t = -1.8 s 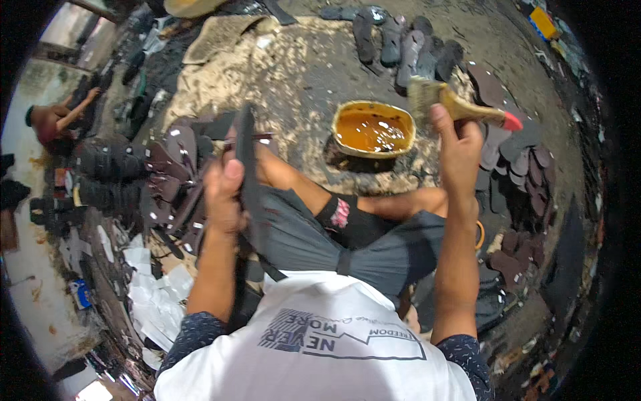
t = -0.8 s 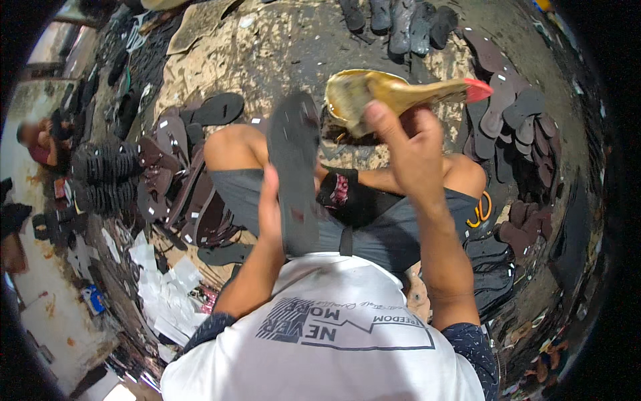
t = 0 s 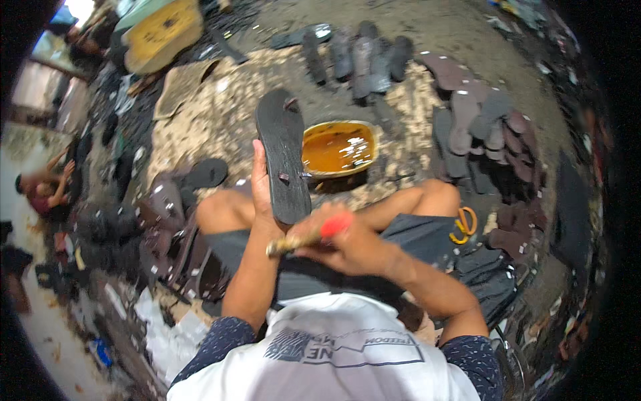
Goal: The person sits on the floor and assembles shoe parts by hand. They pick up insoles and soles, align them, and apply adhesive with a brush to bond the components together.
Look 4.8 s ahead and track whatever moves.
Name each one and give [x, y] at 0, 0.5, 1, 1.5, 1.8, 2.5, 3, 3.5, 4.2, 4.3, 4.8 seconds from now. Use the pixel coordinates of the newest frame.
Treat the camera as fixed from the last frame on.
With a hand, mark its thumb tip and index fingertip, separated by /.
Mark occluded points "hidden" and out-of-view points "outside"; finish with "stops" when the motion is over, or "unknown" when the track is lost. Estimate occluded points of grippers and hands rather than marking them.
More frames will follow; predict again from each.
wooden brush with red tip: [306, 237] [486, 180] [393, 121] [375, 119] [374, 101] [340, 124] [297, 169] [290, 225] [434, 162] [446, 154] [365, 121]
dark flip-flop sandal: hidden hidden hidden [213, 221] [222, 204] [281, 252] [248, 181] [260, 162] [299, 55] hidden hidden
left hand: [251, 140]/[292, 131] [368, 80]/[374, 80] [148, 214]/[142, 221] [240, 234]/[206, 202] [185, 193]/[222, 178] [233, 238]/[281, 215] [212, 179]/[259, 156] [228, 156]/[265, 142] [282, 58]/[287, 65] [267, 76]/[277, 74] [165, 202]/[162, 198]
right hand: [300, 257]/[292, 240] [456, 186]/[470, 170] [369, 135]/[368, 132] [364, 136]/[361, 122] [342, 119]/[343, 123] [315, 147]/[318, 133] [291, 199]/[284, 185] [289, 241]/[271, 225] [405, 173]/[412, 156] [420, 164]/[421, 165] [348, 137]/[350, 129]

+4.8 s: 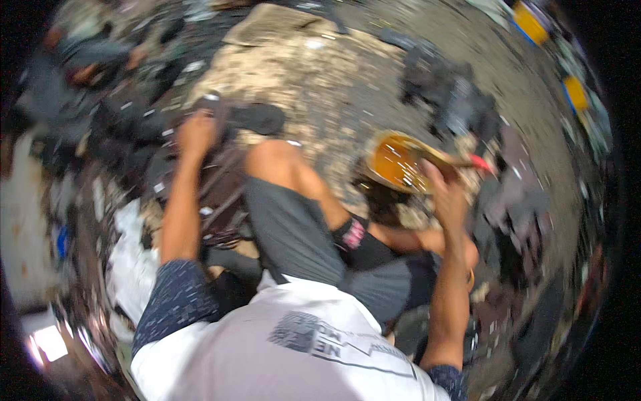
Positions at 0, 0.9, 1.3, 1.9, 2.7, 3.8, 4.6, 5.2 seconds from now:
wooden brush with red tip: [448, 162] [400, 168] [403, 163] [405, 179] [452, 219] [454, 154] [376, 188] [414, 193]
dark flip-flop sandal: [207, 120] [331, 196] [337, 205] [347, 159] [376, 82] [401, 65] stops
dark flip-flop sandal: hidden hidden hidden hidden hidden [264, 178] [330, 204] [333, 183]
left hand: [211, 119]/[209, 114] [309, 150]/[347, 150] [303, 161]/[361, 166] [314, 140]/[371, 148] [368, 61]/[387, 73] [257, 175]/[249, 145] [291, 154]/[337, 148] [302, 161]/[357, 177]
right hand: [429, 167]/[430, 160] [372, 176]/[382, 159] [372, 178]/[382, 165] [363, 193]/[379, 172] [419, 222]/[429, 202] [435, 158]/[440, 151] [350, 200]/[355, 182] [384, 199]/[384, 188]

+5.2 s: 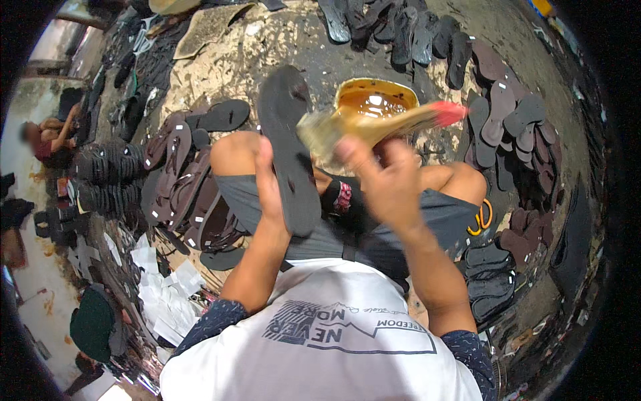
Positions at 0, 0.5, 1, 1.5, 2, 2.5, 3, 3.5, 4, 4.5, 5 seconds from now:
wooden brush with red tip: [376, 128] [336, 119] [450, 181] [500, 150] [375, 98] [473, 83] [332, 134] [374, 134] [343, 94] [498, 172] [490, 135]
dark flip-flop sandal: [289, 150] [316, 123] [390, 85] hidden hidden hidden hidden hidden hidden hidden hidden
dark flip-flop sandal: hidden hidden hidden [163, 159] [198, 134] [233, 148] [283, 161] [280, 146] [317, 121] [399, 63] hidden
left hand: [253, 141]/[312, 135] [275, 101]/[320, 91] [373, 56]/[396, 63] [234, 60]/[230, 54] [182, 133]/[178, 121] [220, 139]/[238, 120] [227, 139]/[280, 111] [245, 140]/[302, 126] [276, 106]/[308, 92] [374, 38]/[413, 54] [217, 52]/[215, 49]
right hand: [343, 147]/[343, 136] [326, 141]/[323, 118] [413, 194]/[419, 168] [484, 154]/[482, 155] [379, 106]/[390, 106] [450, 79]/[443, 85] [304, 157]/[308, 134] [342, 151]/[345, 136] [322, 134]/[322, 110] [462, 169]/[471, 151] [475, 136]/[473, 152]

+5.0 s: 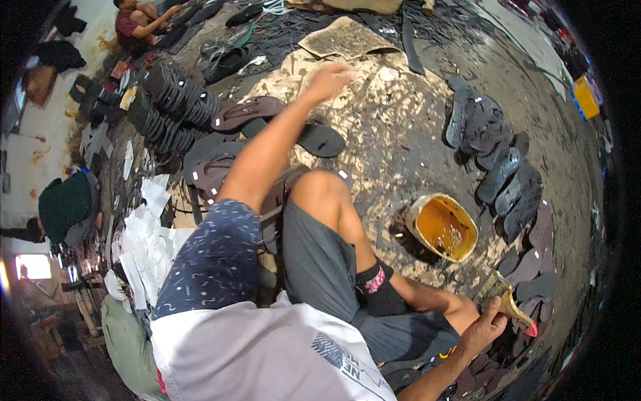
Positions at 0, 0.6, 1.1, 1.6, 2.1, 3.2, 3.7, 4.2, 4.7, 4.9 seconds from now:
wooden brush with red tip: [508, 304] [449, 216] [537, 281] [449, 207] [489, 255] [441, 307] [508, 318] [493, 239] [487, 247] [526, 273]
dark flip-flop sandal: hidden [246, 110] [323, 205] [379, 265] [353, 295] [435, 205] hidden hidden hidden hidden
dark flip-flop sandal: hidden hidden hidden hidden hidden hidden hidden hidden [310, 198] [326, 187]
left hand: [354, 78]/[351, 71] [221, 108]/[226, 101] [335, 223]/[323, 172] [351, 226]/[398, 229] [334, 263]/[372, 265] [434, 170]/[457, 192] [390, 90]/[388, 98] [235, 129]/[224, 129] [311, 205]/[305, 162] [339, 209]/[324, 155]
right hand: [498, 299]/[489, 307] [446, 230]/[452, 228] [527, 272]/[525, 265] [413, 226]/[424, 212] [476, 249]/[474, 240] [415, 313]/[423, 296] [499, 315]/[494, 315] [474, 238]/[473, 236] [471, 260]/[477, 254] [514, 266]/[514, 265]

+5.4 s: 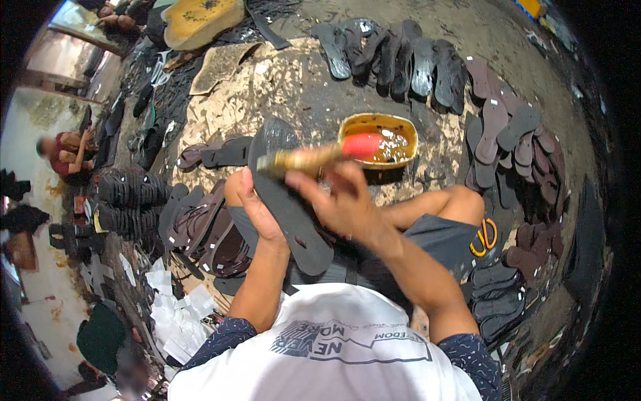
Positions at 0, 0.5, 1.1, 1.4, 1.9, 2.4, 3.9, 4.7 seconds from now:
wooden brush with red tip: [316, 157] [423, 125] [335, 184] [328, 163] [452, 160] [454, 144] [319, 116] [400, 113]
dark flip-flop sandal: [288, 197] [311, 240] [288, 147] [303, 156] [355, 54] hidden hidden hidden
dark flip-flop sandal: [228, 152] [228, 152] [228, 152] [228, 152] [228, 152] [226, 151] [275, 200] [307, 246]
left hand: [242, 173]/[275, 150] [268, 224]/[314, 207] [255, 134]/[301, 130] [269, 137]/[313, 134] [330, 37]/[349, 40] [210, 139]/[205, 136] [255, 169]/[293, 147] [272, 225]/[317, 210]
right hand: [299, 189]/[296, 170] [394, 134]/[395, 127] [316, 193]/[313, 178] [318, 195]/[316, 178] [424, 165]/[424, 155] [438, 155]/[450, 160] [305, 143]/[305, 124] [378, 119]/[381, 118]

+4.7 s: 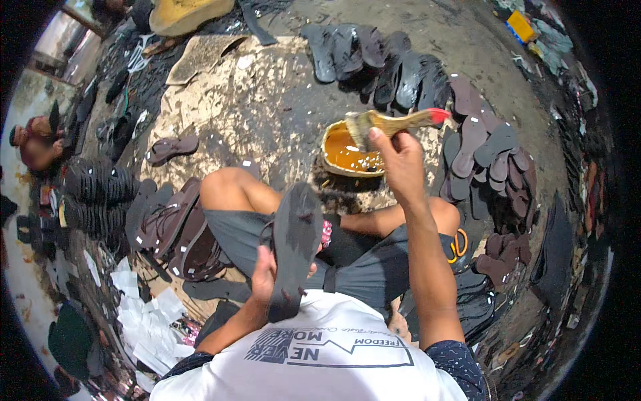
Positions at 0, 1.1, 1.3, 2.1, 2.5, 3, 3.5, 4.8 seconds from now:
wooden brush with red tip: [394, 123] [356, 187] [469, 193] [408, 130] [410, 124] [346, 148] [367, 121] [338, 188]
dark flip-flop sandal: [292, 251] [373, 123] [407, 101] hidden hidden hidden hidden hidden
dark flip-flop sandal: [172, 148] [172, 148] [172, 148] [180, 122] [229, 183] [300, 186] [306, 209] [315, 137]
left hand: [255, 227]/[300, 213] [321, 109]/[367, 122] [376, 80]/[397, 95] [152, 127]/[152, 129] [220, 187]/[211, 161] [249, 154]/[290, 147] [252, 184]/[302, 168] [290, 114]/[326, 114]
right hand: [373, 126]/[373, 125] [345, 201]/[348, 185] [432, 195]/[433, 185] [382, 136]/[389, 135] [386, 139]/[387, 126] [330, 156]/[333, 143] [342, 142]/[346, 132] [330, 208]/[332, 189]

